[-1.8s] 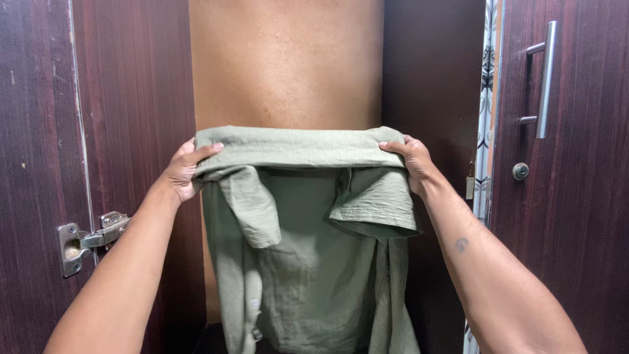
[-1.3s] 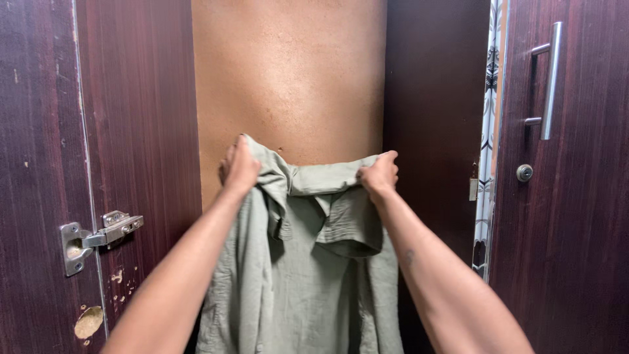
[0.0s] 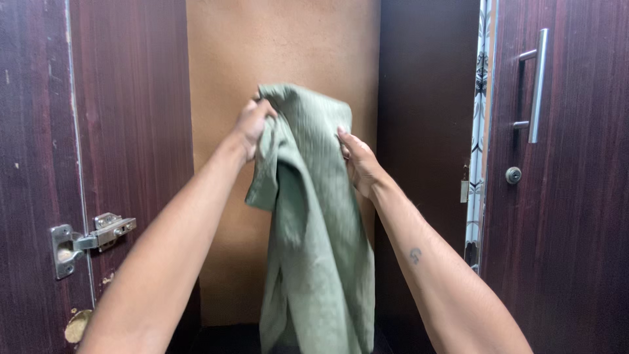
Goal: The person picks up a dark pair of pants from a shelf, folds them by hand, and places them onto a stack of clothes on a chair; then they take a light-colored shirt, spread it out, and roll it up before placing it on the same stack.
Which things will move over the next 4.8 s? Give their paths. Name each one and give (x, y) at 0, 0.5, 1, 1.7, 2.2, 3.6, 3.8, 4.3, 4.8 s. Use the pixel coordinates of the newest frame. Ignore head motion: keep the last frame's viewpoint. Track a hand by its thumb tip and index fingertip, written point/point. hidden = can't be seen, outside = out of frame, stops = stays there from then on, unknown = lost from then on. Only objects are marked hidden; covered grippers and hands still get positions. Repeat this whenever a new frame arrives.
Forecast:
light green shirt: (314, 221) (318, 255) (300, 228) (302, 301) (303, 306) outside outside stops
left hand: (273, 111)/(272, 103) (288, 174)/(290, 169) (272, 151)/(282, 136) (274, 232)/(276, 232) (274, 231)/(274, 221) (274, 327)/(274, 333) outside outside/(257, 353) outside
right hand: (337, 132)/(330, 136) (332, 175)/(331, 166) (330, 158)/(330, 151) (324, 230)/(323, 233) (327, 240)/(322, 237) (330, 324)/(332, 336) outside outside/(320, 347) outside

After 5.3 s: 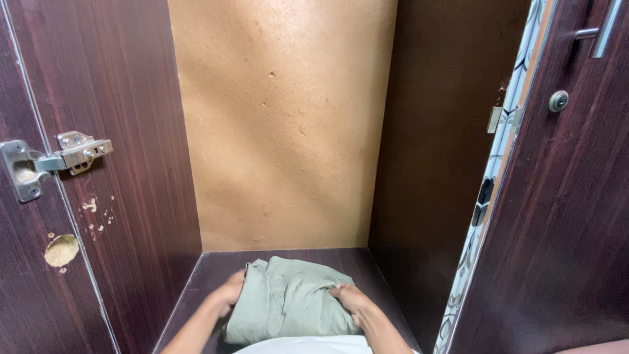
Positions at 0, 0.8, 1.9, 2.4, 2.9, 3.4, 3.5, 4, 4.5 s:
light green shirt: (290, 300) (291, 300) (297, 305) (298, 300) (298, 309) (289, 291) (287, 292) (285, 291) (300, 282)
left hand: (259, 279)/(262, 277) (283, 332)/(283, 295) (258, 287)/(254, 286) (291, 322)/(293, 273) (296, 325)/(294, 284) (280, 284)/(255, 277) (283, 277)/(261, 277) (282, 284)/(274, 282) (289, 273)/(289, 271)
right hand: (328, 291)/(327, 293) (305, 294)/(307, 266) (331, 292)/(335, 290) (300, 313)/(310, 277) (305, 296)/(310, 282) (308, 296)/(315, 295) (302, 300)/(307, 300) (304, 286)/(308, 287) (314, 272)/(307, 279)

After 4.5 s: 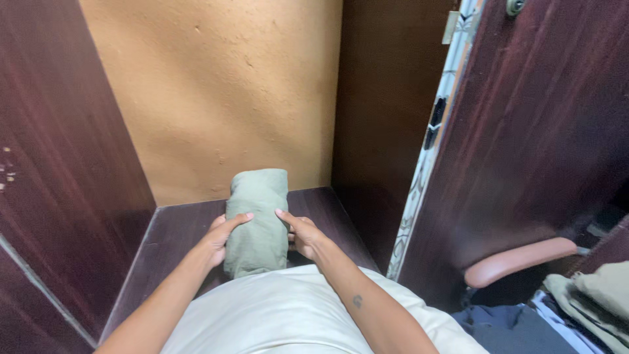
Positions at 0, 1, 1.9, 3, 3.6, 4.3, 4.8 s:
light green shirt: (258, 223) (329, 158) outside outside (531, 331) stops
left hand: (250, 216)/(252, 214) (277, 172)/(293, 165) (603, 339)/(594, 320) outside/(558, 318) (435, 295)/(444, 274) (258, 154)/(263, 153) (133, 182)/(155, 173)
right hand: (278, 212)/(272, 220) (340, 161)/(325, 139) outside (538, 338)/(545, 312) (498, 303)/(504, 265) (280, 151)/(280, 146) (340, 168)/(321, 165)

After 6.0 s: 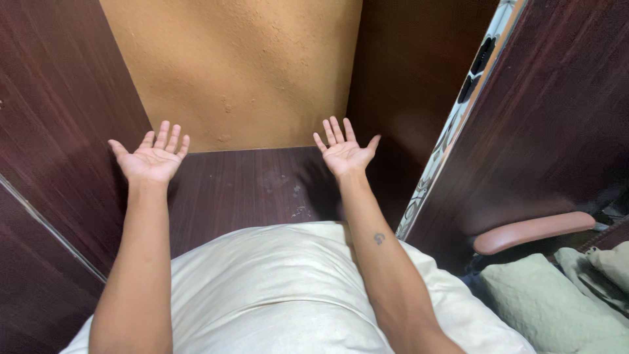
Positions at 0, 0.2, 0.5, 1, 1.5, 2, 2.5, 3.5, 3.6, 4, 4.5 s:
light green shirt: (550, 310) (550, 310) (550, 310) (550, 310) (550, 310) (550, 310) (550, 310) outside outside outside outside
left hand: (108, 142)/(153, 132) (102, 135)/(150, 126) (95, 132)/(144, 124) (96, 137)/(141, 128) (176, 119)/(162, 116) (219, 145)/(194, 122) (205, 120)/(212, 125) (539, 283)/(543, 266) (525, 302)/(566, 280) (540, 313)/(576, 309) (554, 242)/(598, 208)
right hand: (382, 139)/(346, 119) (384, 106)/(345, 95) (386, 93)/(358, 84) (367, 150)/(344, 139) (320, 117)/(324, 104) (300, 149)/(310, 126) (326, 123)/(312, 125) (560, 290)/(558, 264) (564, 313)/(580, 273) (567, 333)/(577, 292) (564, 248)/(583, 198)

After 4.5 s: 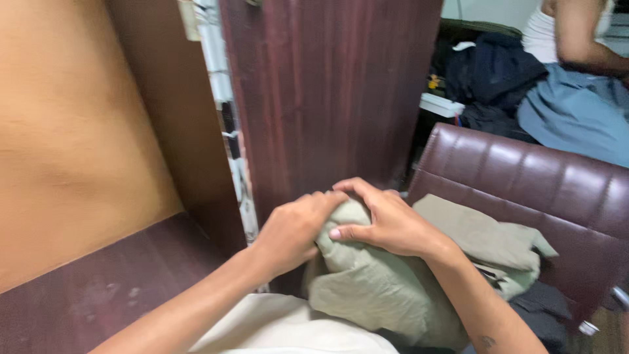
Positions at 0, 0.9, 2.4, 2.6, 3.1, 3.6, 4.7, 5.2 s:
light green shirt: (378, 280) outside (36, 343) (6, 331) (17, 300) outside outside outside
left hand: (332, 235)/(340, 199) outside (78, 331)/(33, 263) (23, 305)/(19, 272) outside/(0, 264) outside outside outside
right hand: (333, 240)/(338, 193) outside (47, 273)/(72, 258) (59, 250)/(53, 261) (63, 265)/(61, 298) (115, 239)/(127, 228) (61, 237)/(60, 232) (28, 257)/(32, 267)

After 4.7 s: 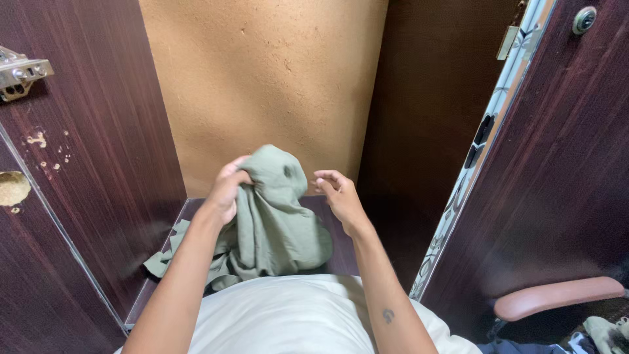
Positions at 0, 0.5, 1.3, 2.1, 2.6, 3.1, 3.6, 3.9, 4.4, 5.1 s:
light green shirt: (265, 226) (267, 225) (278, 231) (263, 220) (270, 218) (274, 221) (277, 224) (275, 224) (287, 228) (294, 206)
left hand: (254, 181)/(261, 162) (233, 182)/(246, 165) (277, 184)/(284, 179) (225, 164)/(235, 166) (229, 167)/(230, 168) (290, 184)/(287, 169) (261, 180)/(261, 181) (281, 155)/(284, 167) (294, 224)/(286, 194) (234, 198)/(257, 164)
right hand: (318, 180)/(313, 176) (304, 184)/(299, 191) (316, 182)/(307, 173) (330, 185)/(323, 186) (342, 170)/(338, 163) (339, 169)/(338, 158) (346, 174)/(348, 159) (293, 188)/(308, 153) (350, 170)/(347, 166) (364, 166)/(360, 161)

